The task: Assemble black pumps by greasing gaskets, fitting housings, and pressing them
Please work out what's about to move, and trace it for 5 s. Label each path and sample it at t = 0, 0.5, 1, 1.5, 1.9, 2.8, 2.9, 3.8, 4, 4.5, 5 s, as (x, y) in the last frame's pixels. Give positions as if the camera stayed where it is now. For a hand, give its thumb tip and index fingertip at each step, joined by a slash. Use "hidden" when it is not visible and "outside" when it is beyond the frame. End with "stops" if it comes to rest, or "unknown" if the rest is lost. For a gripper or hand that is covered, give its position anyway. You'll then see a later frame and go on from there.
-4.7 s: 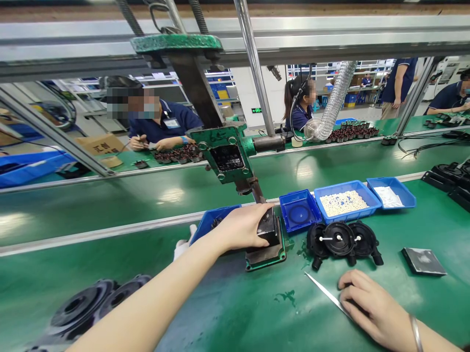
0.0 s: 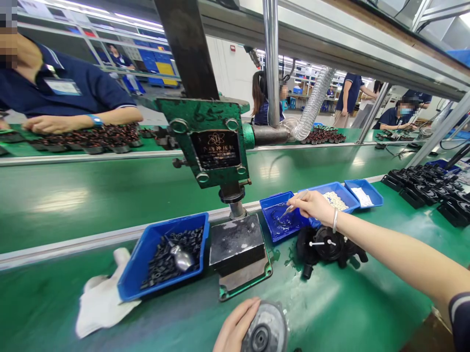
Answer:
metal tweezers: (291, 208) (295, 205) (295, 208) (309, 230) outside (303, 335) (304, 309) outside outside outside outside
right hand: (287, 201)/(303, 217) (295, 197)/(301, 212) (287, 202)/(299, 216) (320, 217)/(313, 227) outside (292, 344)/outside (300, 310)/(294, 322) outside outside outside outside

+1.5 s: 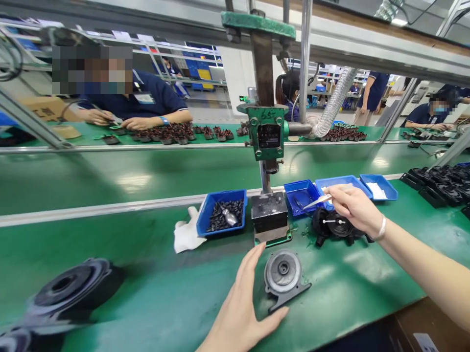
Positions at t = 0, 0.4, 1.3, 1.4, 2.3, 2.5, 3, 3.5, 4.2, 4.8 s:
metal tweezers: (320, 200) (302, 275) (311, 259) (313, 246) (301, 275) (300, 285) (284, 298) (290, 305) (292, 304) (320, 284)
left hand: (275, 300)/(262, 249) (273, 305)/(264, 264) (273, 306)/(275, 288) (273, 306)/(275, 291) (274, 304)/(273, 293) (275, 305)/(273, 294) (274, 307)/(270, 290) (276, 310)/(266, 285) (261, 298)/(264, 287) (260, 287)/(262, 282)
right hand: (329, 190)/(324, 200) (307, 280)/(297, 284) (304, 261)/(300, 269) (310, 245)/(306, 253) (318, 277)/(312, 278) (318, 304)/(307, 299) (301, 327)/(286, 316) (309, 330)/(297, 321) (300, 319)/(287, 319) (317, 289)/(304, 288)

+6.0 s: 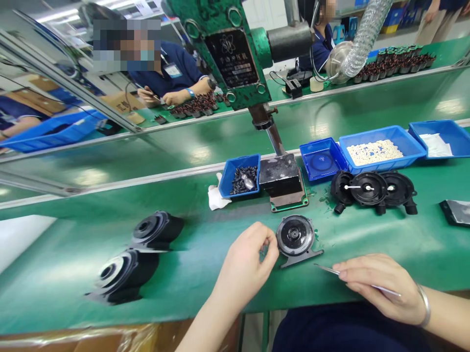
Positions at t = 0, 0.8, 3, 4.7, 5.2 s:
metal tweezers: (358, 281) (358, 273) hidden (352, 249) (352, 249)
black pump cover with white shaft: (397, 190) (397, 190) (397, 190) (409, 172) (374, 180)
left hand: (271, 241)/(271, 251) (238, 246)/(235, 266) (204, 129)/(213, 139) unknown
right hand: (355, 283)/(342, 283) (355, 275)/(341, 273) unknown

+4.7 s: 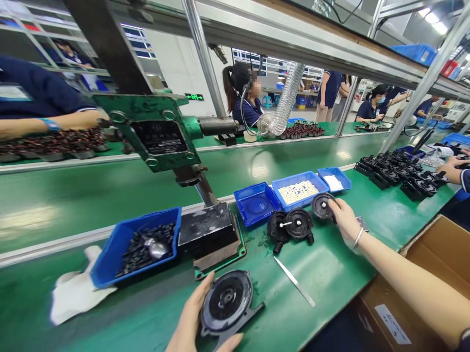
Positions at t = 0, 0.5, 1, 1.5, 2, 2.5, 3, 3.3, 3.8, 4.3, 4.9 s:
black pump body with mounting foot: hidden hidden hidden (231, 322) (230, 329) (222, 341) (223, 341) (222, 343) (222, 343) (220, 343) (224, 334)
black pump cover with white shaft: (324, 206) (297, 219) (263, 237) (221, 289) (213, 315) (220, 320) (222, 320) (221, 322) (219, 323) (220, 321) (222, 318)
right hand: (328, 199)/(326, 204) (311, 196)/(289, 204) (267, 222)/(253, 231) (214, 279)/(218, 274) (216, 315)/(207, 301) (228, 321)/(216, 306) (230, 319)/(217, 308) (230, 319)/(217, 309) (229, 320)/(216, 310) (229, 320)/(219, 310) (226, 306)/(219, 269)

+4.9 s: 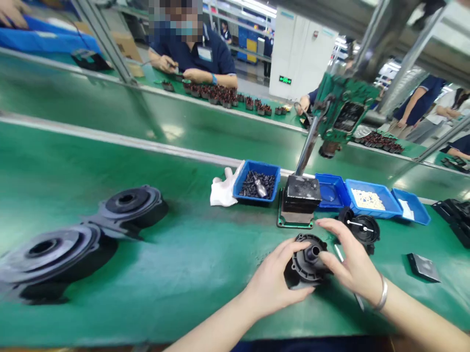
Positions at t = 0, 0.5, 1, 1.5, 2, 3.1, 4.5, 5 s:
black pump body with mounting foot: (303, 270) (311, 189) (313, 185) (311, 184) (309, 181) (311, 187) hidden (334, 285)
black pump cover with white shaft: (311, 258) (317, 173) (318, 170) (317, 170) (314, 168) (316, 173) hidden (337, 276)
press lever with red ball knob: (411, 54) (424, 20) outside (449, 158) hidden (433, 134) (392, 102) (392, 102)
left hand: (307, 293)/(309, 248) (322, 200)/(311, 169) (324, 192)/(311, 165) (320, 192)/(308, 164) (312, 190)/(303, 164) (317, 194)/(306, 167) unknown
right hand: (323, 252)/(323, 223) outside outside unknown

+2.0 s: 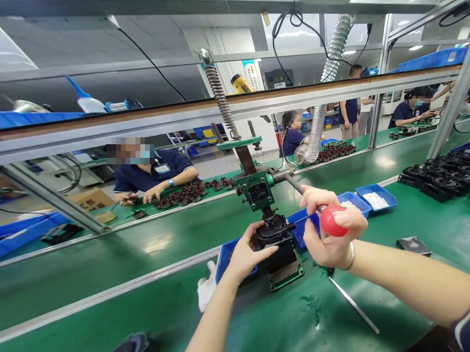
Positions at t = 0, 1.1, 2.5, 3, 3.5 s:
black pump body with mounting foot: (273, 239) (276, 243) hidden (327, 331) (323, 343)
black pump cover with white shaft: (272, 225) (275, 229) hidden (327, 318) (327, 324)
press lever with red ball knob: hidden (313, 174) (284, 163) stops

